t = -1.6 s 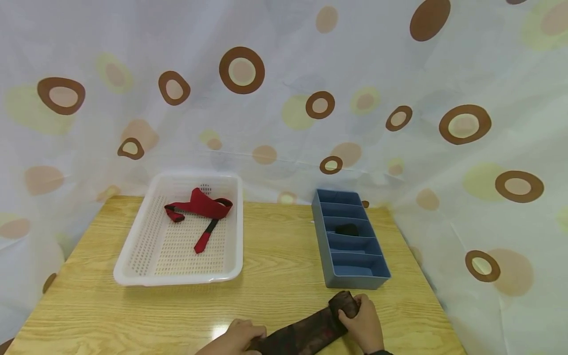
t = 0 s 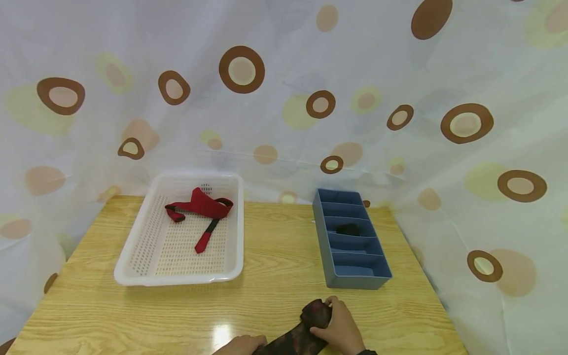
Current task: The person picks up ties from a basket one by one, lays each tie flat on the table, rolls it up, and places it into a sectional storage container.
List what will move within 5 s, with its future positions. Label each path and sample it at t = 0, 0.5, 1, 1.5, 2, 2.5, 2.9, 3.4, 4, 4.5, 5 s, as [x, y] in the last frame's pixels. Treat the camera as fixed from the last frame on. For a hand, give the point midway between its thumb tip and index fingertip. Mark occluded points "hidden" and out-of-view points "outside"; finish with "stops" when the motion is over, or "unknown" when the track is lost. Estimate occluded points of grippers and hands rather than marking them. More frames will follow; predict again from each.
dark brown patterned tie: [304, 334] [301, 331] [303, 323] [304, 326] [301, 313] [301, 312] [302, 313] [303, 314] [297, 315] [295, 329] [297, 300]
right hand: [323, 309] [313, 315] [312, 318] [311, 319] [306, 296] [308, 303] [307, 305] [309, 287] [298, 305] [298, 321] [305, 301]

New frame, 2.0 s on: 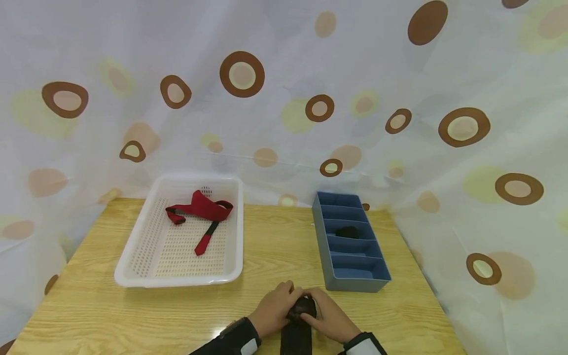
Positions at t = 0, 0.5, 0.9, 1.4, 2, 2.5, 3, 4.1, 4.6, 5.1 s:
dark brown patterned tie: [300, 316] [300, 314] [301, 316] [302, 317] [296, 317] [294, 331] [296, 302] [294, 305] [302, 305] [368, 245]
left hand: [305, 301] [306, 299] [307, 306] [308, 301] [303, 301] [304, 309] [309, 294] [300, 293] [302, 287] [296, 290]
right hand: [305, 298] [307, 306] [306, 307] [308, 289] [297, 307] [297, 324] [304, 302] [300, 300] [305, 299] [368, 242]

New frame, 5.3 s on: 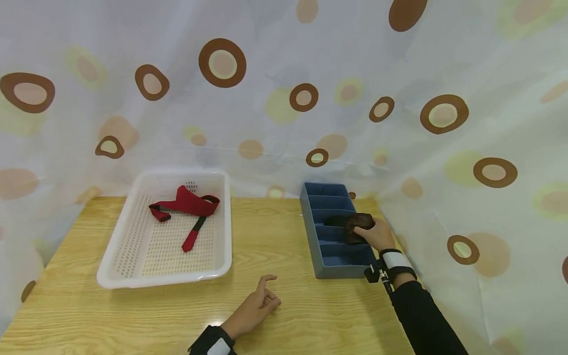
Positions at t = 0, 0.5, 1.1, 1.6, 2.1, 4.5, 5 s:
dark brown patterned tie: [359, 224] [354, 200] [340, 198] [338, 202] [329, 209] stops
red tie: [190, 203] [190, 203] [190, 203] [190, 203] [190, 203] hidden [247, 185]
right hand: [365, 222] [361, 198] [346, 195] [344, 199] [335, 204] [316, 276] [285, 232]

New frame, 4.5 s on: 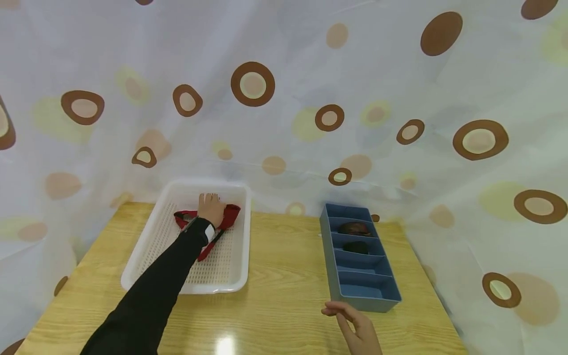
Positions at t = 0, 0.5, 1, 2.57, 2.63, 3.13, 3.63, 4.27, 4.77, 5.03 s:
red tie: hidden [267, 200] [271, 212] [285, 339] [284, 347] [294, 349] [294, 350] [298, 347] [294, 331] [294, 329]
right hand: [333, 301] [303, 250] [296, 261] [398, 314] [394, 322] [395, 329] [377, 336] [371, 326] [372, 318] [367, 313]

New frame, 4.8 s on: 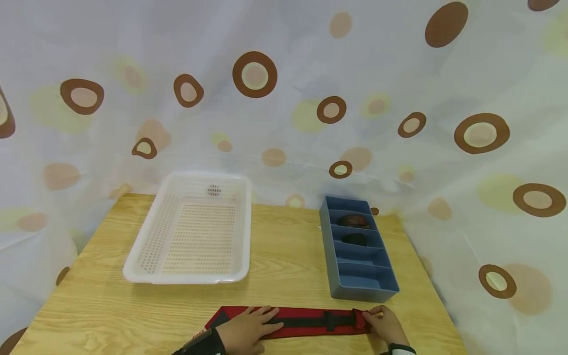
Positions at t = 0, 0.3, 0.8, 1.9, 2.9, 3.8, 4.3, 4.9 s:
red tie: [293, 321] [293, 320] [293, 318] [287, 317] [266, 314] [296, 298] stops
left hand: [283, 332] [282, 328] [284, 326] [281, 325] [316, 308] [290, 260] [291, 262] [291, 279]
right hand: [369, 309] [365, 304] [357, 303] [332, 306] unknown

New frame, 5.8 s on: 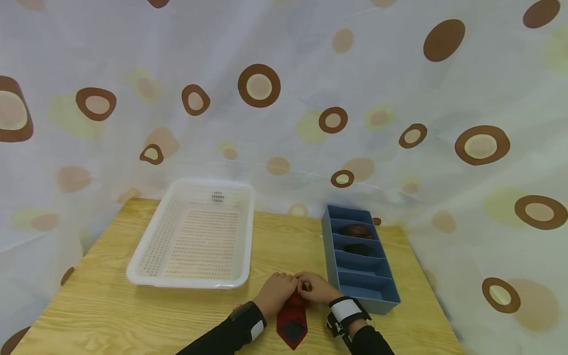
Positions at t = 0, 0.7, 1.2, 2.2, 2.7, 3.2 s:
red tie: [292, 314] [289, 300] [290, 304] [290, 283] [321, 268] [375, 259]
left hand: [298, 283] [297, 288] [298, 285] [299, 279] [301, 269] [300, 274]
right hand: [305, 287] [296, 288] [297, 288] [297, 279] [332, 263] [384, 259]

